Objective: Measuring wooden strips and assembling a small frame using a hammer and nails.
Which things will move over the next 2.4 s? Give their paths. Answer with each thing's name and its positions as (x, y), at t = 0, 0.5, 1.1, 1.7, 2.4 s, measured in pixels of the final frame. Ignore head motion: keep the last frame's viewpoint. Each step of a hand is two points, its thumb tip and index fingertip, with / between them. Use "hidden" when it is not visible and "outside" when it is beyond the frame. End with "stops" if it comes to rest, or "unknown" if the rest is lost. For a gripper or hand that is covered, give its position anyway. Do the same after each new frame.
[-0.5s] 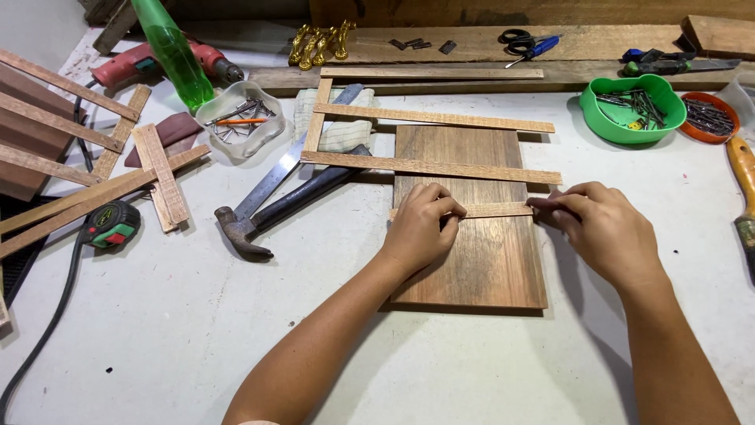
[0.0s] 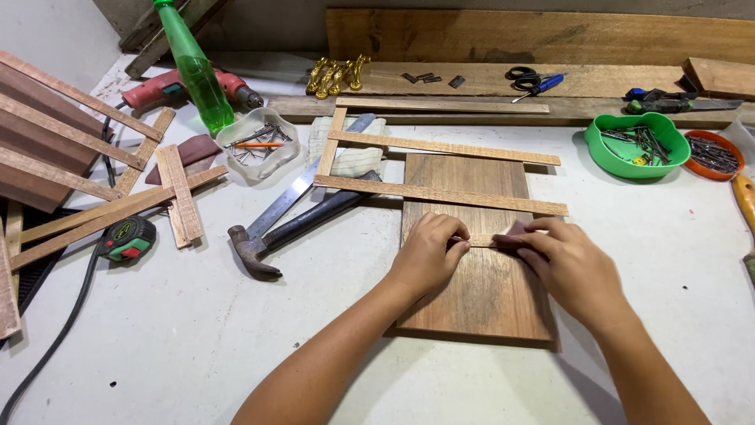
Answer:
short thin wooden strip: (478, 244) (464, 238) (466, 235) (462, 235) (472, 233)
folded maroon sandpaper piece: (511, 238) (484, 238) (482, 234) (481, 234) (463, 237)
left hand: (469, 246)/(462, 246) (470, 244)/(464, 241) (464, 242)/(468, 237) (462, 241)/(471, 219) (445, 239)/(446, 230)
right hand: (521, 253)/(518, 241) (495, 252)/(493, 235) (497, 247)/(496, 231) (497, 245)/(496, 228) (479, 250)/(472, 230)

